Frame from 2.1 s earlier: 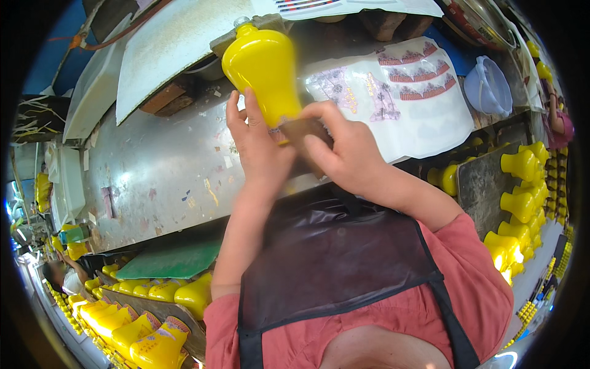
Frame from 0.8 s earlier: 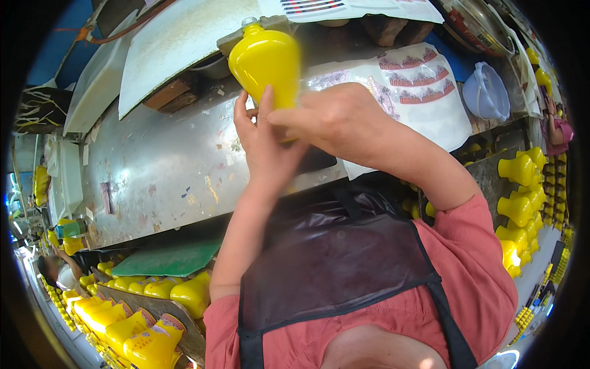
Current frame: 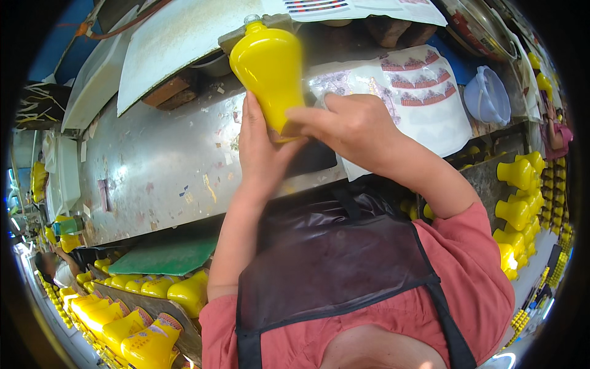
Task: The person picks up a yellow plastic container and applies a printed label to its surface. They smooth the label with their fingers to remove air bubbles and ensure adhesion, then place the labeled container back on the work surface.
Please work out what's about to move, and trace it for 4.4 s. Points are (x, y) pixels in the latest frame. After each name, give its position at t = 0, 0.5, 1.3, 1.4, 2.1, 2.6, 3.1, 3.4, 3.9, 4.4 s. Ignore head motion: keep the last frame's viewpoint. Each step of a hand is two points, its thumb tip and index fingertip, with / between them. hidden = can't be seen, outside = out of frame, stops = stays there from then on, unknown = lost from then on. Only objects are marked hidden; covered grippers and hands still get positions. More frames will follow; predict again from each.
flat brown scraper: (295, 127) (299, 129) (304, 131) (313, 110) (297, 108) (303, 110) (293, 168) (301, 160) (312, 147) (322, 136)
left hand: (300, 136)/(254, 89) (301, 128)/(256, 82) (303, 135)/(251, 86) (301, 136)/(250, 86) (295, 136)/(246, 90) (293, 132)/(246, 87) (277, 146)/(263, 97) (262, 144)/(265, 102) (261, 130)/(266, 100) (289, 132)/(262, 90)
right hand: (311, 127)/(295, 117) (292, 124)/(278, 119) (309, 123)/(306, 110) (321, 109)/(320, 92) (311, 107)/(300, 90) (312, 113)/(311, 104) (315, 159)/(295, 158) (296, 176)/(275, 164) (286, 176)/(278, 170) (327, 126)/(333, 111)

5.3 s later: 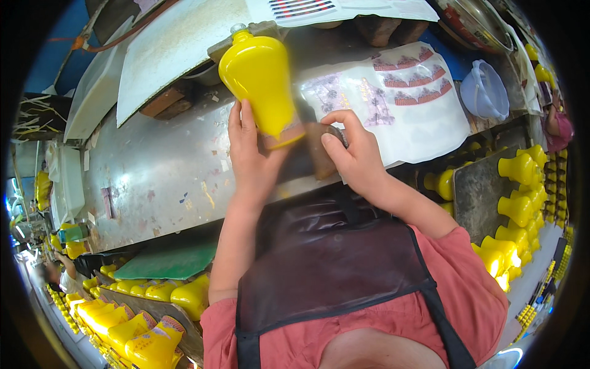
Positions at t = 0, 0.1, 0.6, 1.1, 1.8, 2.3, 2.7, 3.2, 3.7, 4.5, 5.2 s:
yellow vase-shaped bottle: (261, 85) (260, 85) (259, 83) (260, 85) (249, 86) (245, 86) (248, 85) (256, 84) (264, 91) stops
flat brown scraper: (320, 149) (304, 152) (292, 154) (307, 142) (262, 88) (262, 99) (268, 85) (273, 169) (289, 140) (299, 140) (303, 97)
left hand: (283, 135)/(250, 95) (281, 136)/(254, 98) (281, 132)/(252, 96) (281, 138)/(248, 92) (273, 140)/(226, 98) (260, 150)/(229, 99) (266, 151)/(228, 100) (291, 146)/(233, 100) (288, 138)/(244, 98) (289, 138)/(241, 96) (289, 143)/(243, 95)
right hand: (327, 135)/(327, 120) (313, 146)/(311, 128) (303, 143)/(302, 128) (312, 126)/(315, 111) (272, 81)/(263, 65) (276, 94)/(270, 78) (284, 96)/(276, 81) (298, 154)/(285, 153) (310, 144)/(307, 138) (314, 143)/(310, 131) (311, 101)/(309, 87)

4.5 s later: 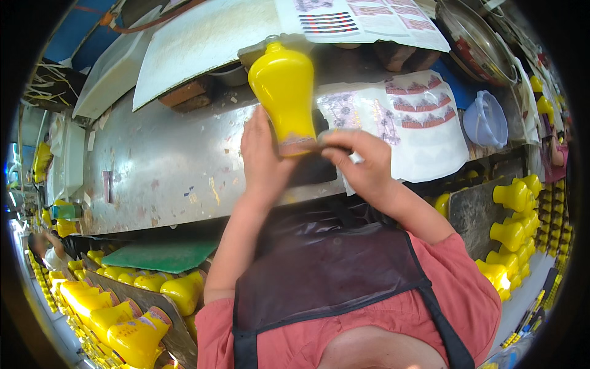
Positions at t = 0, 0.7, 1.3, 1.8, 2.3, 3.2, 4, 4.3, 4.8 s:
yellow vase-shaped bottle: (285, 94) (282, 96) (282, 93) (277, 97) (273, 103) (277, 96) (286, 93) stops
flat brown scraper: (313, 148) (322, 108) (308, 114) (416, 59) hidden hidden hidden (411, 201) (409, 204)
purple floral decal: (384, 122) (384, 122) (384, 122) (384, 122) (384, 122) (380, 127) (390, 163) stops
left hand: (302, 146)/(264, 100) (300, 151)/(265, 99) (281, 95)/(253, 77) (272, 111)/(240, 84) (271, 119)/(254, 92) (273, 107)/(259, 86) (269, 95)/(250, 80) (281, 93)/(253, 75) (286, 95)/(250, 76)
right hand: (327, 152)/(326, 140) (329, 114)/(329, 100) (315, 113)/(316, 98) (432, 50)/(428, 43) (470, 41)/(471, 46) (395, 163)/(386, 143) (396, 186)/(390, 178) (398, 184)/(397, 172) (404, 185)/(400, 176)

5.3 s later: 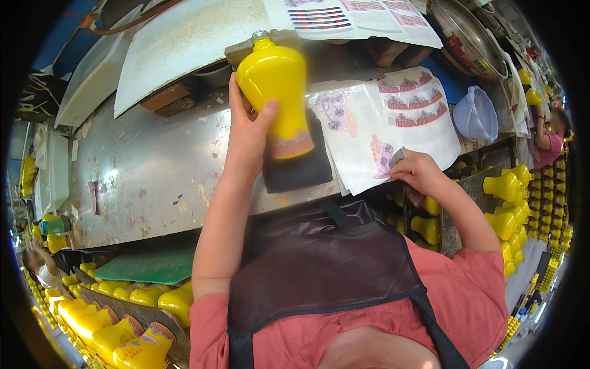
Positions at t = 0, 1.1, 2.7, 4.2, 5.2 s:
flat brown scraper: (413, 194) (424, 139) hidden (336, 149) (323, 138)
purple floral decal: (383, 157) (360, 113) (281, 90) (280, 97) (283, 97)
left hand: (277, 100)/(238, 76) (340, 122)/(333, 116) (254, 84)/(229, 67) (272, 124)/(240, 91) (286, 114)/(260, 66)
right hand: (395, 178)/(393, 172) (374, 111)/(380, 110) (321, 118)/(312, 114) (301, 120)/(307, 64) (297, 103)/(302, 58)

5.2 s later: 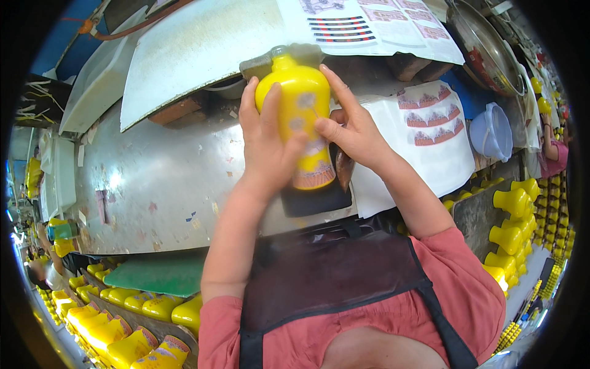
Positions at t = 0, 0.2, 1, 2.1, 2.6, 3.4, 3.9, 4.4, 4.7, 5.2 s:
flat brown scraper: (343, 161) (353, 159) (349, 149) (347, 172) (348, 172) (366, 115) (324, 109) (345, 94) (340, 71) (333, 144)
purple floral decal: (302, 118) (310, 116) (308, 131) (296, 118) (296, 119) (299, 120) (300, 120) (303, 118) (312, 119) (310, 131)
left hand: (305, 135)/(278, 83) (314, 137)/(284, 86) (309, 138)/(264, 76) (301, 142)/(275, 89) (298, 143)/(281, 90) (301, 145)/(283, 92) (298, 139)/(254, 84) (295, 132)/(254, 87) (302, 123)/(258, 83) (279, 88)/(275, 73)
right hand: (317, 125)/(322, 72) (321, 117)/(321, 72) (307, 115)/(284, 88) (313, 134)/(321, 77) (312, 139)/(322, 76) (369, 68)/(347, 76) (335, 125)/(325, 120) (341, 105)/(340, 83) (340, 61)/(330, 50) (308, 112)/(307, 68)

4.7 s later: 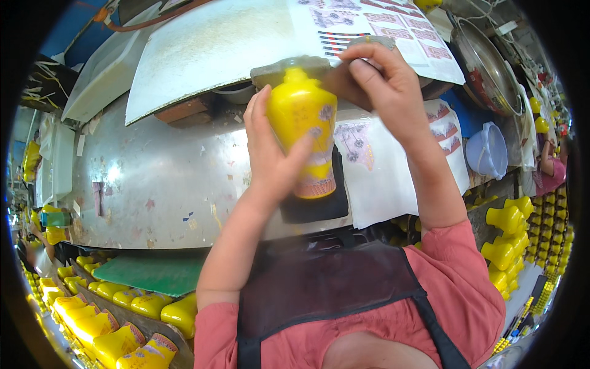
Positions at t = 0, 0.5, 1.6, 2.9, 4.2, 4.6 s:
flat brown scraper: (347, 85) (335, 154) (347, 152) (311, 87) (352, 183) (347, 184)
purple floral decal: (316, 129) (314, 141) (314, 139) (318, 135) (303, 129) (298, 130)
left hand: (306, 132)/(267, 90) (287, 97)/(283, 82) (303, 125)/(279, 86) (284, 106)/(275, 83) (297, 130)/(256, 97) (297, 141)/(252, 103)
right hand: (348, 76)/(339, 64) (312, 122)/(315, 80) (317, 130)/(300, 96) (314, 74)/(298, 55) (331, 140)/(337, 100) (315, 153)/(331, 95)

